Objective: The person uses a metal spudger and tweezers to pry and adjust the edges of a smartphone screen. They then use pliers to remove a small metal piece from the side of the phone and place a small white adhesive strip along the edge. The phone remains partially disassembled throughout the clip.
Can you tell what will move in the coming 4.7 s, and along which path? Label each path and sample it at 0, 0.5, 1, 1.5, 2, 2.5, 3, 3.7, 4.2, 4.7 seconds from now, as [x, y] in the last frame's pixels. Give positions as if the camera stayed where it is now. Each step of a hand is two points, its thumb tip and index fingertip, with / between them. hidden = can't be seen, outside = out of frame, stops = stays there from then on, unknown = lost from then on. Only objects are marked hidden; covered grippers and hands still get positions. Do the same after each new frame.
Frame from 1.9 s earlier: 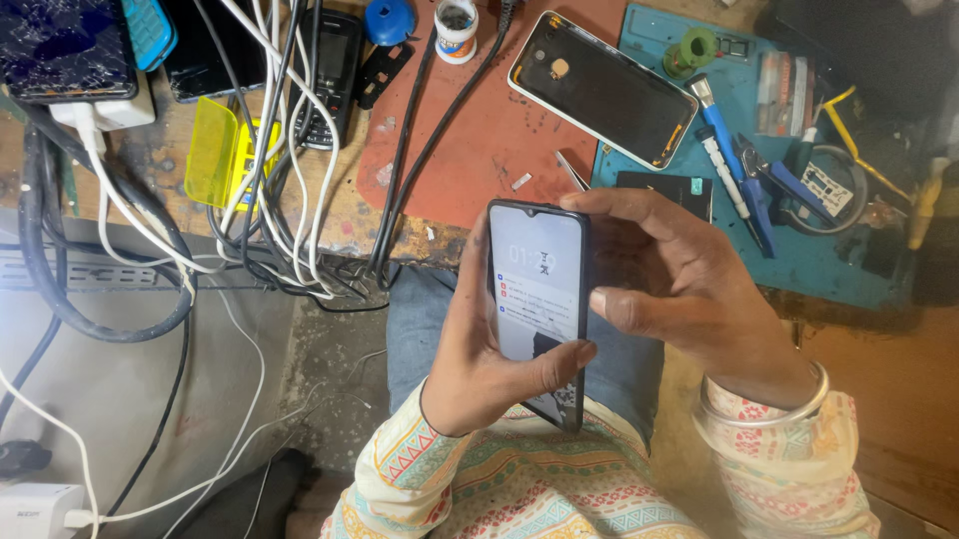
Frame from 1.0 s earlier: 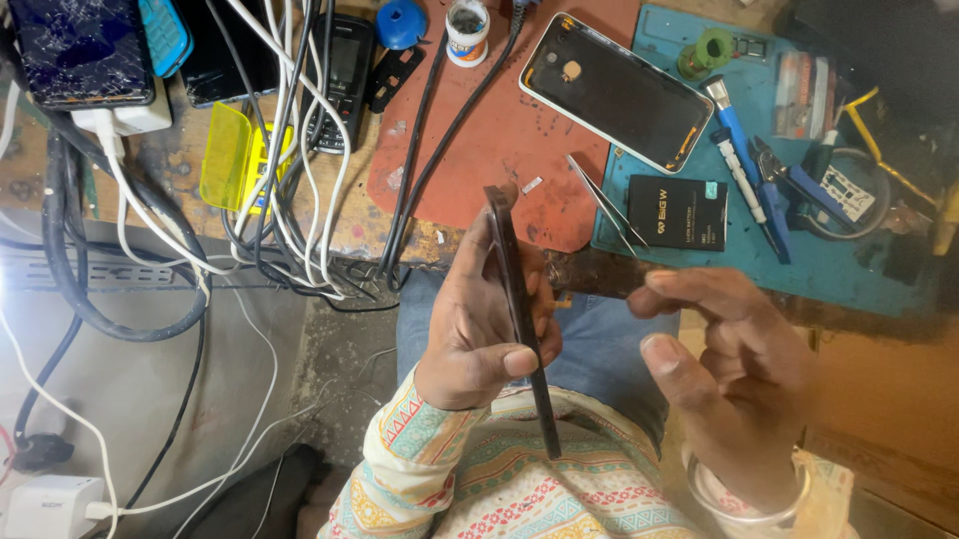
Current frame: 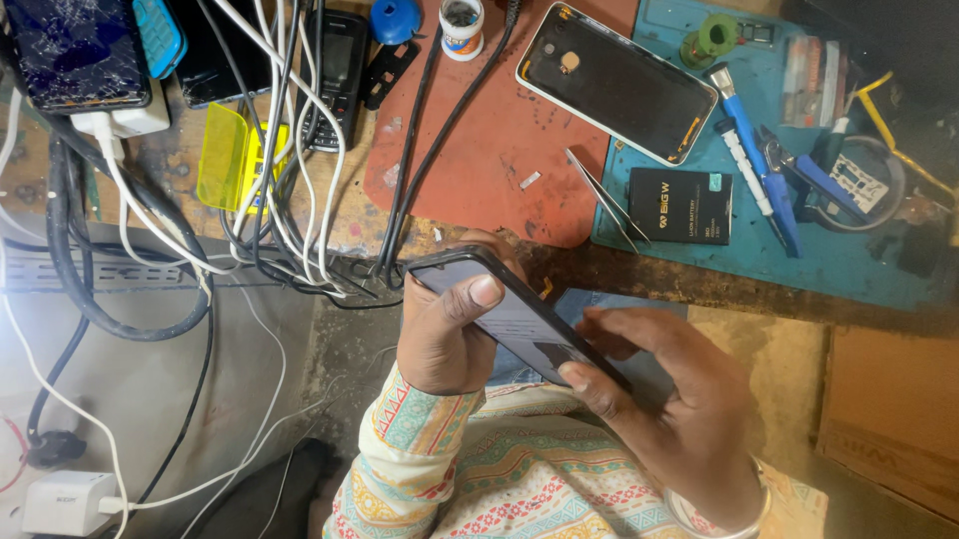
black smartphone with orange battery: [517, 317] [508, 308] [522, 232] [517, 230] [516, 229] [516, 226] [519, 226] [534, 183] stops
curved metal tweezers: [605, 199] [605, 199] [721, 132] [646, 170] [634, 172] [635, 174] [670, 184] [572, 287] [648, 328] [667, 321]
left hand: [491, 291]/[488, 253] [471, 267]/[480, 242] [463, 194]/[482, 185] [485, 200]/[495, 199] [485, 199]/[500, 192] [486, 198]/[500, 192] [490, 198]/[505, 188] [409, 147]/[456, 117] [412, 152]/[453, 124] [402, 150]/[453, 112]
right hand: [573, 374]/[595, 325] [662, 232]/[677, 209] [688, 182]/[696, 178] [582, 197]/[610, 167] [570, 195]/[597, 167] [572, 198]/[603, 165] [608, 205]/[633, 186] [553, 295]/[556, 289] [630, 328]/[636, 320] [648, 320]/[654, 307]

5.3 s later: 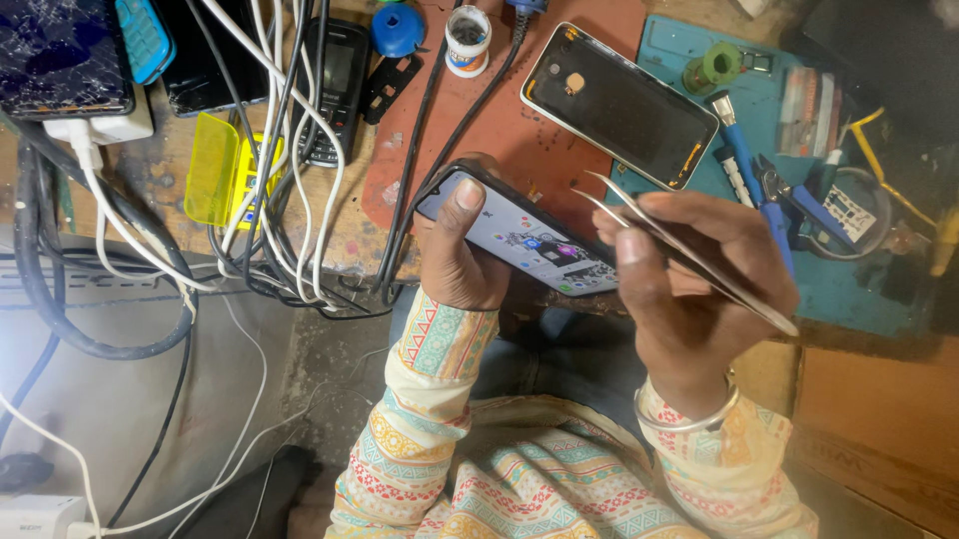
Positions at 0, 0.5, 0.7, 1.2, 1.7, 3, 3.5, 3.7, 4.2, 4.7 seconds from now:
curved metal tweezers: [689, 255] [605, 261] [609, 264] [609, 257] [604, 263] [600, 266] [597, 267] [597, 268] [636, 272] [622, 275]
left hand: [467, 192]/[481, 167] [473, 203]/[493, 193] [472, 202]/[494, 194] [474, 202]/[496, 194] [475, 197]/[494, 187] [423, 174]/[488, 198] [421, 170]/[489, 193] [421, 167]/[492, 193] [421, 166]/[490, 196] [422, 171]/[485, 201]
right hand: [640, 234]/[669, 208] [548, 249]/[575, 205] [543, 261]/[570, 210] [552, 237]/[565, 206] [538, 253]/[563, 214] [533, 248]/[556, 211] [525, 255]/[554, 213] [528, 259]/[558, 217] [560, 247]/[589, 226] [535, 263]/[573, 223]

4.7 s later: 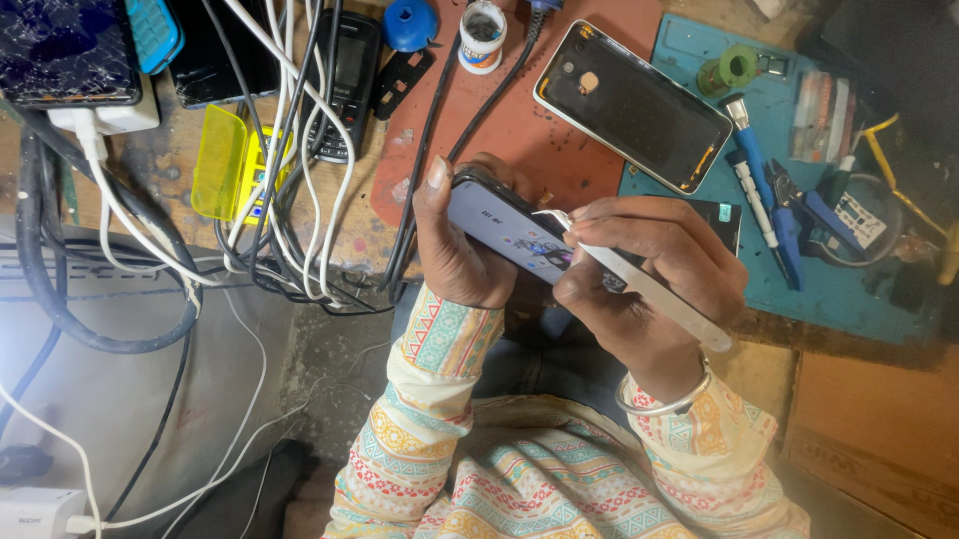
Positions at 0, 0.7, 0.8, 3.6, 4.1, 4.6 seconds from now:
black smartphone with orange battery: [530, 234] [532, 233] [531, 234] [522, 263] stops
left hand: [432, 168]/[494, 200] [433, 168]/[495, 201] [432, 164]/[492, 200] [410, 191]/[460, 227] stops

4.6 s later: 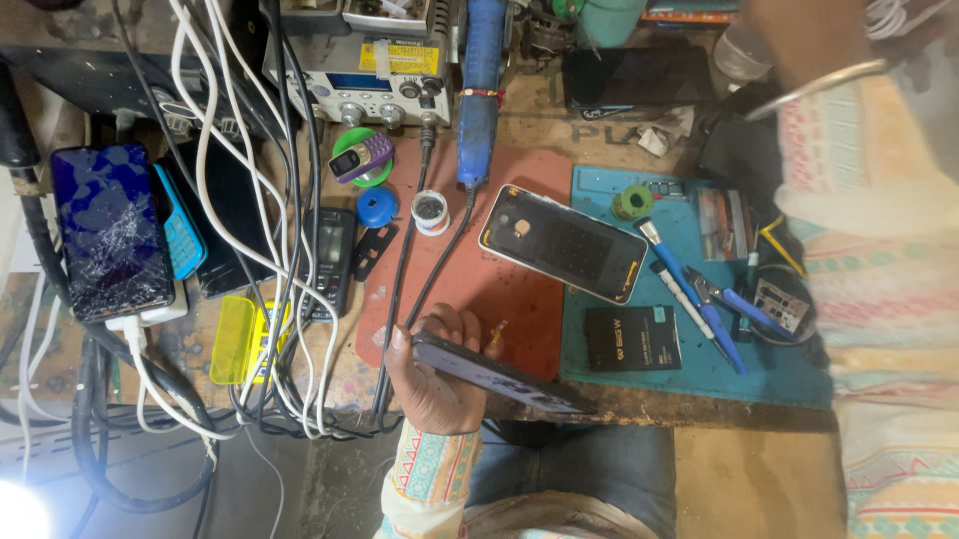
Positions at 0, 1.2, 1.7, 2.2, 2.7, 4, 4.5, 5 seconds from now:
black smartphone with orange battery: [499, 376] [502, 383] [519, 368] [528, 371] [521, 379] [543, 333] [545, 336] [510, 359]
curved metal tweezers: hidden [600, 399] [630, 393] [653, 424] [648, 437] [618, 448] [619, 451] [627, 403]
left hand: [392, 329]/[439, 349] [386, 328]/[440, 352] [412, 343]/[426, 275] [503, 399]/[434, 293] [490, 407]/[434, 304] [574, 445]/[486, 308] [584, 448]/[486, 312] [535, 409]/[505, 325]

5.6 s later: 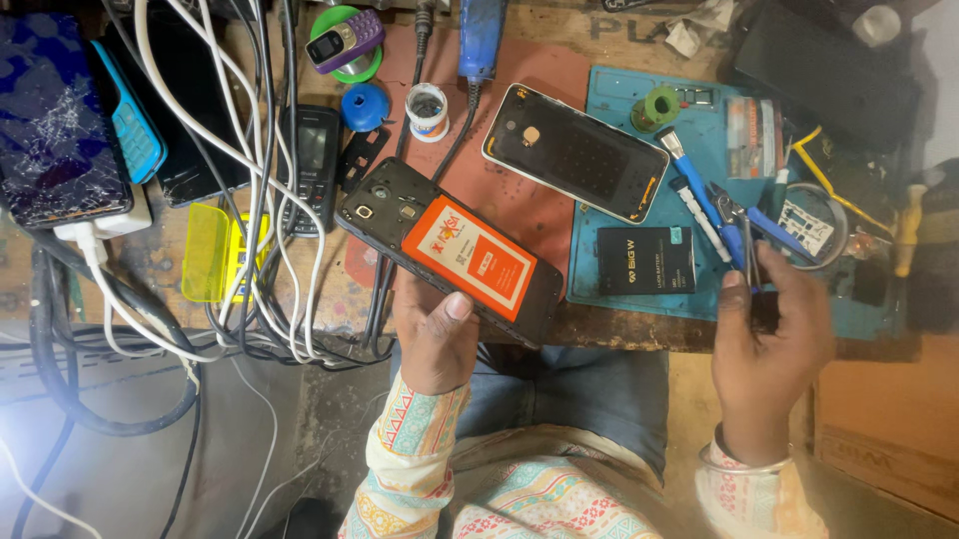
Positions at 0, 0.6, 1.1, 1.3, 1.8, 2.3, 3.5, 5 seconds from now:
black smartphone with orange battery: [450, 250] [455, 258] [459, 260] [461, 258] [462, 260] [464, 259] [466, 265] [507, 256]
curved metal tweezers: [751, 258] [706, 265] [705, 264] [707, 263] [709, 263] [709, 262] [682, 270] [682, 270]
left hand: [461, 301]/[439, 224] [468, 306]/[433, 219] [473, 310]/[440, 216] [473, 307]/[438, 214] [477, 308]/[433, 215] [480, 307]/[436, 215] [478, 307]/[446, 214] [474, 283]/[515, 221]
right hand: [738, 279]/[762, 256] [698, 274]/[718, 264] [698, 270]/[719, 262] [698, 270]/[719, 262] [698, 269]/[718, 263] [701, 271]/[719, 259] [648, 271]/[664, 259] [519, 254]/[498, 249]

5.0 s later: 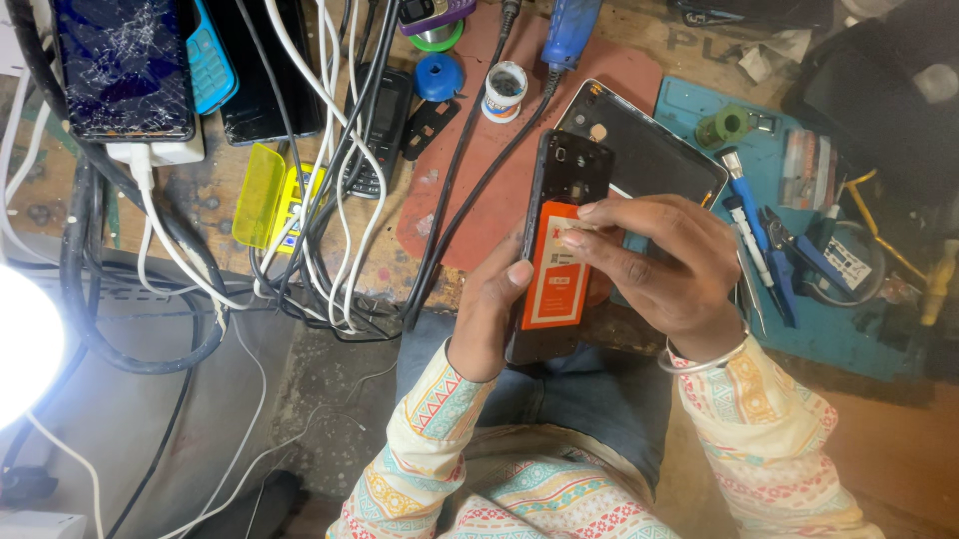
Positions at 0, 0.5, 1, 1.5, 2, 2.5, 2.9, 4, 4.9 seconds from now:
black smartphone with orange battery: [560, 247] [572, 248] [578, 246] [578, 244] [578, 244] [578, 244] [578, 244] [578, 244] [565, 228]
small white-backed adhesive strip: [578, 223] [565, 242] [565, 234] [558, 231] [562, 236] [557, 235] [563, 243] [566, 246] [574, 215]
left hand: [522, 270]/[564, 215] [525, 258]/[564, 213] [540, 256]/[566, 205] [545, 252]/[548, 212] [553, 254]/[557, 217] [546, 254]/[552, 227] [542, 257]/[553, 240] [544, 256]/[552, 242] [556, 259]/[560, 221]
right hand: [572, 247]/[561, 237] [565, 252]/[561, 250] [571, 242]/[576, 221] [566, 232]/[567, 209] [567, 224]/[575, 204] [568, 250]/[571, 233] [568, 262]/[575, 243] [569, 262]/[609, 217] [585, 226]/[630, 165]

